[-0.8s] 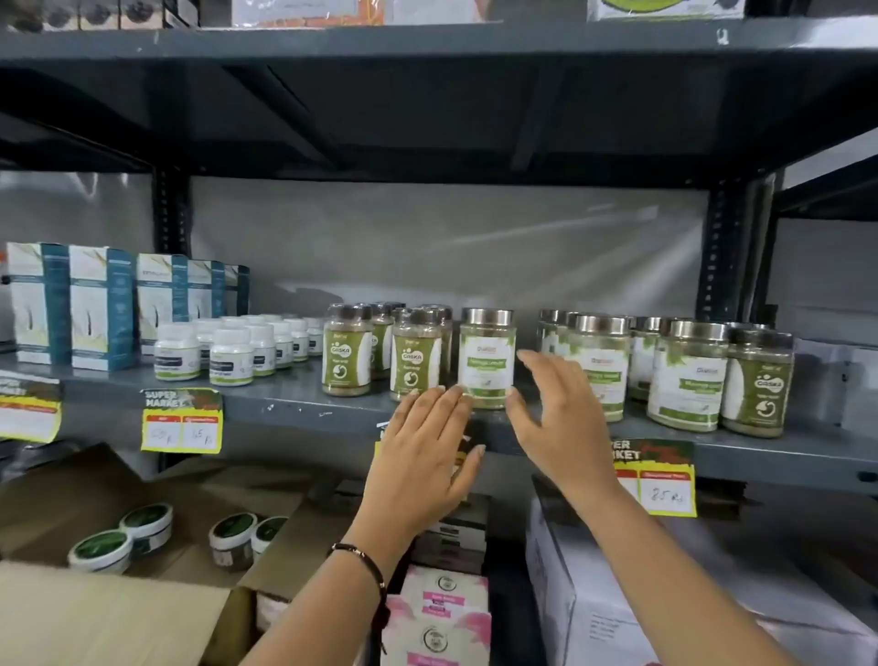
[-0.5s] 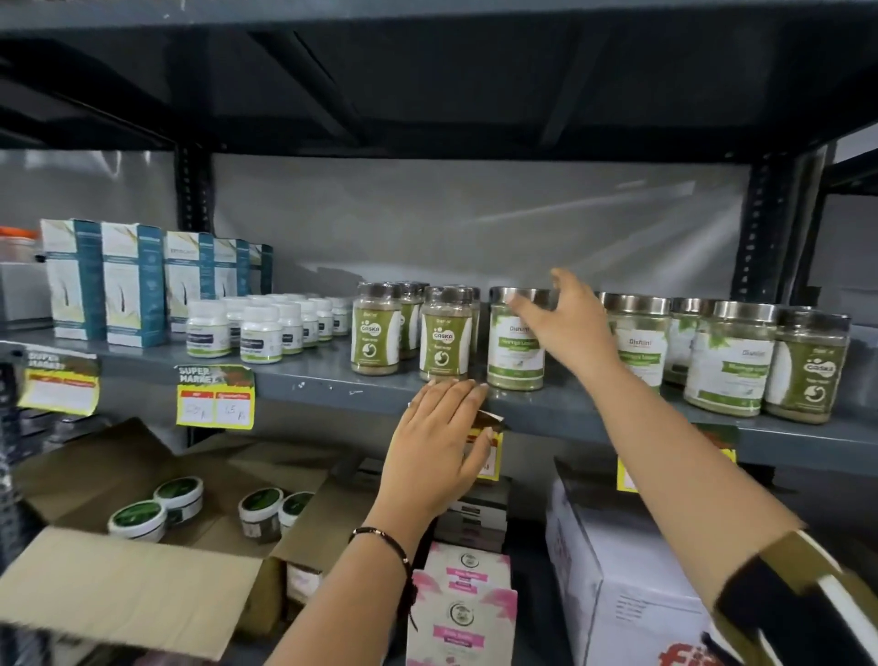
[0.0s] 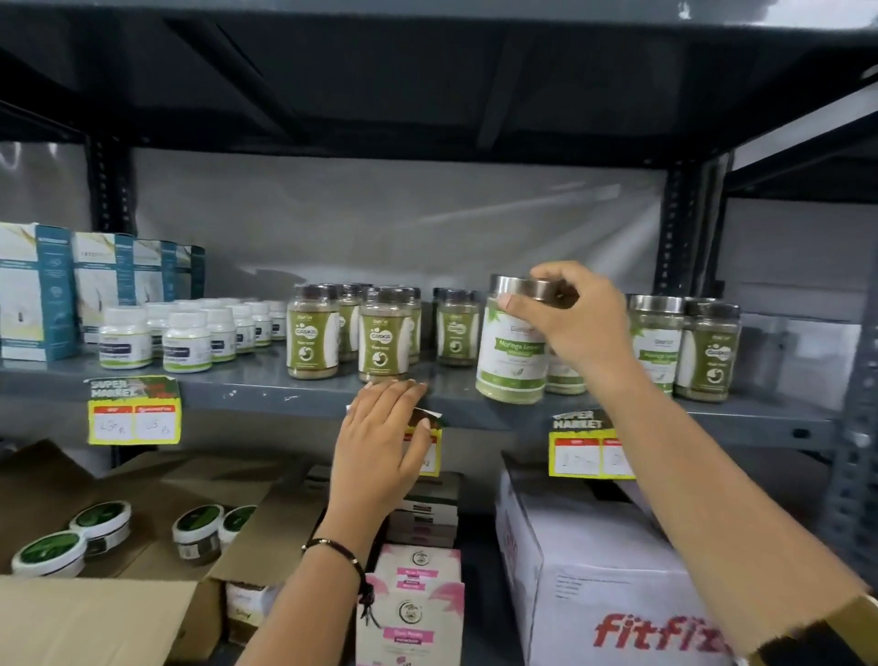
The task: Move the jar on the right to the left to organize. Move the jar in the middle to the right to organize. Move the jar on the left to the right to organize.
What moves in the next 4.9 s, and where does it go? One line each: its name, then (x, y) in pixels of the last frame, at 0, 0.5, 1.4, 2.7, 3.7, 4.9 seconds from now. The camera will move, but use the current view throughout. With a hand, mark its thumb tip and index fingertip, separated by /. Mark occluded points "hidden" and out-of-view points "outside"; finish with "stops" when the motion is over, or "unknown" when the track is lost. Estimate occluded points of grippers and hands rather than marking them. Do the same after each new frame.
silver-lidded jar with white and green label: (516, 341) (789, 361) (788, 346) (771, 351) (736, 350) (728, 350)
dark-lidded jar with olive green Chaska label: (709, 352) (709, 352) (712, 347) (452, 338) stops
right hand: (498, 294)/(527, 272) (762, 308)/(815, 319) (689, 347)/(738, 314) (728, 355)/(822, 317) (703, 376)/(761, 357) (626, 342)/(664, 317)

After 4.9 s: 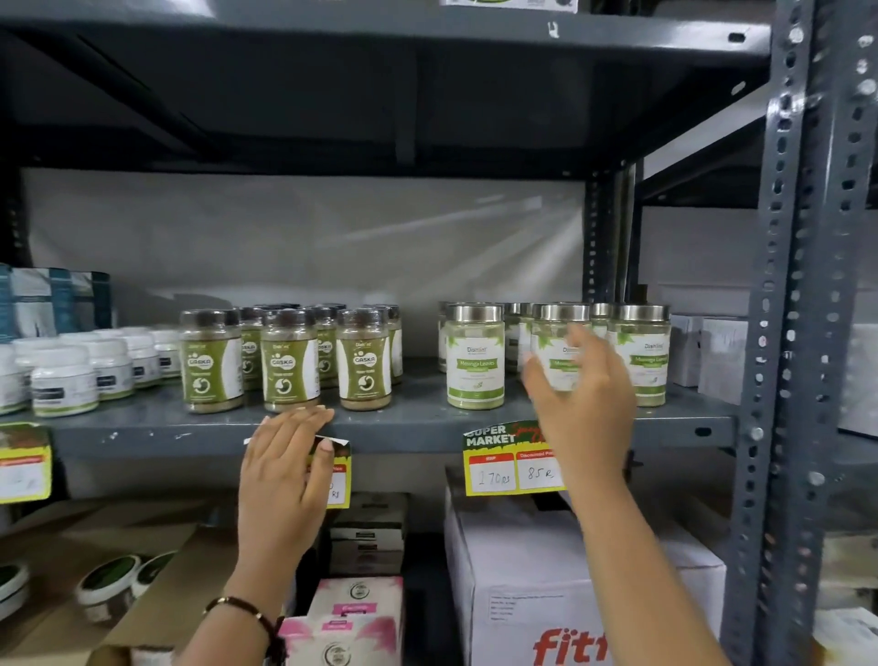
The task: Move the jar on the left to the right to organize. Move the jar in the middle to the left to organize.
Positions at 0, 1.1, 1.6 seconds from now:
right hand: (530, 353)/(567, 326) (349, 386)/(392, 376) (381, 364)/(427, 328)

